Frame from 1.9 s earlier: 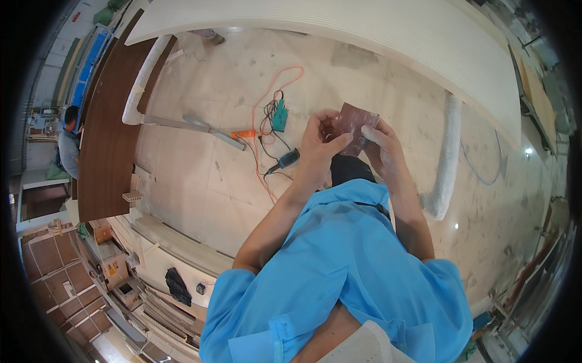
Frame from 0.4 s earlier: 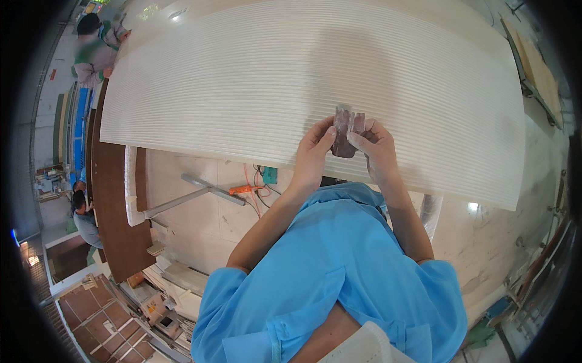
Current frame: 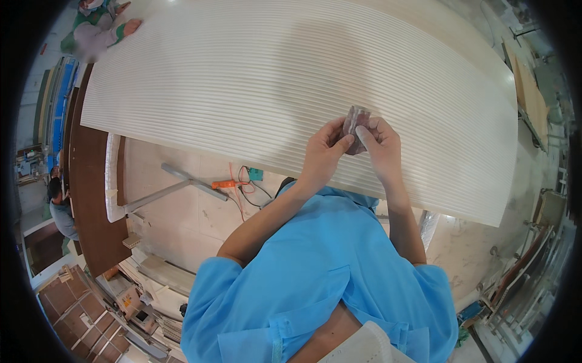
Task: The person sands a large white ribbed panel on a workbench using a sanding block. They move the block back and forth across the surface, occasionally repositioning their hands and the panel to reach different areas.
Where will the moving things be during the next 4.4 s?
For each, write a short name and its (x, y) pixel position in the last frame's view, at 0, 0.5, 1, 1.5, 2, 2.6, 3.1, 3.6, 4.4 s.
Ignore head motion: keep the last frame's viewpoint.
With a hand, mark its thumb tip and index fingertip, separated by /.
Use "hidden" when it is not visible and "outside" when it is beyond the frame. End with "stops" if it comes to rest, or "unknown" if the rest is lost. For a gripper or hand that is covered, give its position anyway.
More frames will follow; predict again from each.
folded dark red sandpaper: (356, 128) (345, 118) (329, 108) (339, 115) (341, 121) (336, 129) (334, 94) (404, 24) (404, 26)
small worn sandpaper scrap: hidden hidden hidden hidden hidden (311, 132) (301, 110) (160, 111) (160, 114)
left hand: (352, 136)/(352, 120) (338, 127)/(341, 112) (322, 109)/(330, 103) (332, 115)/(339, 108) (336, 124)/(340, 125) (324, 128)/(325, 127) (287, 98)/(291, 97) (165, 106)/(153, 110) (165, 107)/(154, 110)
right hand: (361, 127)/(358, 126) (345, 118)/(348, 122) (356, 102)/(356, 107) (341, 107)/(343, 109) (340, 108)/(337, 110) (335, 122)/(331, 123) (337, 92)/(335, 92) (404, 24)/(403, 23) (406, 28)/(405, 26)

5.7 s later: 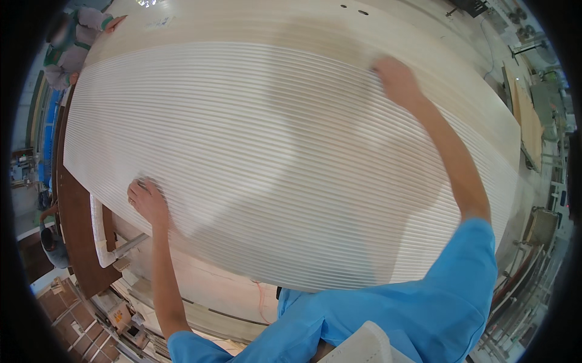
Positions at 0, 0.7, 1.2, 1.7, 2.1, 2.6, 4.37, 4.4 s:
folded dark red sandpaper: (376, 69) (200, 36) (413, 88) (212, 38) (398, 82) (368, 74) (337, 60) (336, 61)
right hand: (377, 73)/(371, 69) (216, 39)/(211, 37) (412, 88)/(409, 83) (229, 41)/(226, 39) (398, 86)/(395, 81) (369, 74)/(367, 70) (337, 65)/(339, 61) (336, 65)/(338, 61)

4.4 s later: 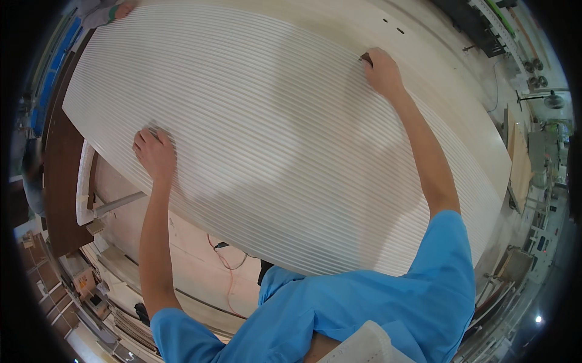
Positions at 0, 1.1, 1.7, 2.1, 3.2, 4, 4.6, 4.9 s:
folded dark red sandpaper: (366, 59) (366, 55) (408, 87) (315, 29) (309, 25) (388, 75) (385, 72) (369, 60)
right hand: (366, 62)/(368, 59) (368, 60)/(366, 55) (411, 92)/(407, 85) (325, 41)/(321, 38) (315, 33)/(312, 30) (392, 80)/(390, 74) (387, 76)/(385, 71) (372, 68)/(370, 62)

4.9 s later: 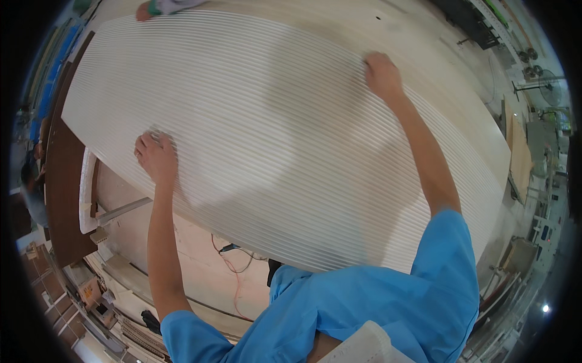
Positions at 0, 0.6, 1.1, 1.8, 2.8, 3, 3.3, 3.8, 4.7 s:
folded dark red sandpaper: (366, 62) (296, 27) (378, 75) (419, 106) (363, 144) (316, 225) (309, 248) hidden hidden
small worn sandpaper scrap: (155, 136) (156, 135) (156, 135) hidden (157, 128) (155, 146) (153, 173) (155, 216) (159, 175)
left hand: (161, 136)/(148, 134) (162, 136)/(148, 133) (162, 135)/(150, 134) (162, 137)/(149, 136) (166, 131)/(152, 130) (167, 124)/(153, 124) (166, 132)/(156, 127) (156, 209)/(149, 204) (148, 175)/(160, 169)
right hand: (370, 69)/(368, 63) (308, 38)/(305, 35) (380, 78)/(378, 72) (412, 103)/(410, 97) (356, 148)/(354, 143) (313, 225)/(311, 219) (308, 249)/(308, 248) (167, 174)/(164, 170) (162, 168)/(158, 164)

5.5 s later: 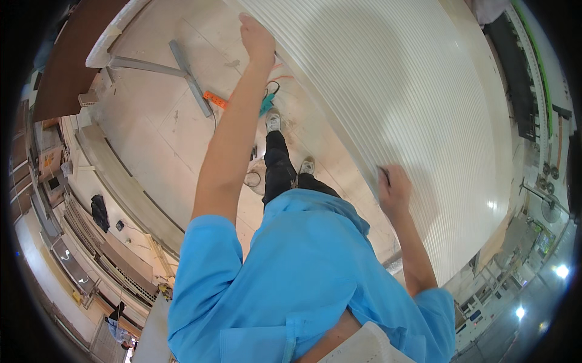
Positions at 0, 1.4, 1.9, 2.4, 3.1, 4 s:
folded dark red sandpaper: (384, 174) hidden hidden (370, 144) hidden hidden
right hand: (381, 178)/(383, 173) (295, 45)/(295, 41) (352, 126)/(351, 119) (370, 145)/(373, 143) (302, 42)/(305, 40) (281, 29)/(282, 24)

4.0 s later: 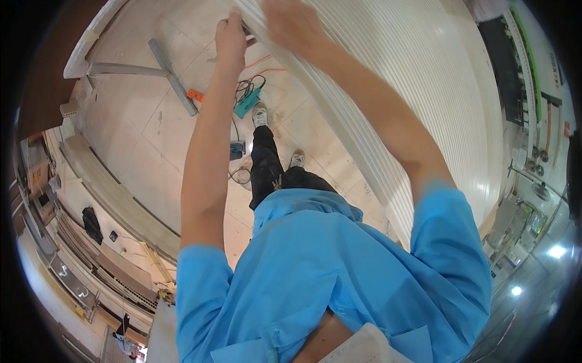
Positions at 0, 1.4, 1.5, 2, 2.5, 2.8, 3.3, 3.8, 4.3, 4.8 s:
left hand: (235, 10)/(249, 19) (247, 19)/(264, 25) (245, 15)/(262, 23) (246, 18)/(264, 23) (252, 23)/(266, 27) (245, 10)/(253, 24) (250, 4)/(256, 18) (242, 20)/(261, 27) (249, 24)/(264, 32) (243, 22)/(258, 28)
right hand: (272, 24)/(272, 18) outside (296, 32)/(293, 27) (359, 114)/(359, 112) outside (367, 140)/(367, 134) (393, 182)/(395, 178) (311, 46)/(310, 43) (286, 18)/(282, 12) (329, 75)/(326, 67)

